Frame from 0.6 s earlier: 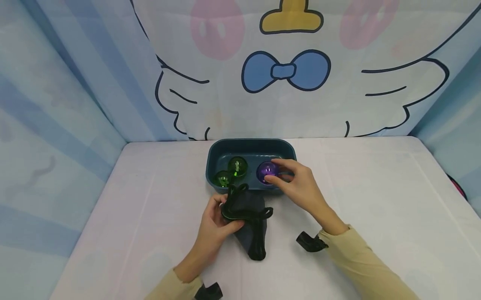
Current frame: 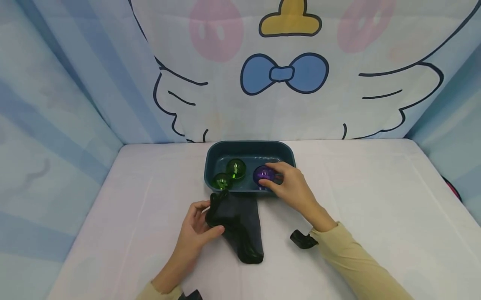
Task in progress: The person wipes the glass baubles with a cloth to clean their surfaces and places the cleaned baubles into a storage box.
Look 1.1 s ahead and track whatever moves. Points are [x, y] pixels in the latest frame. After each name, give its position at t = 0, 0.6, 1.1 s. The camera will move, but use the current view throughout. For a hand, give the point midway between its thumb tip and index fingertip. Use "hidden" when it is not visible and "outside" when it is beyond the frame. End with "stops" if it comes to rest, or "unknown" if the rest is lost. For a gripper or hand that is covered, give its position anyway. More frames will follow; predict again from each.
dark gray cleaning cloth: [237, 225] [229, 232] [228, 232]
left hand: [220, 214] [209, 208] [204, 207]

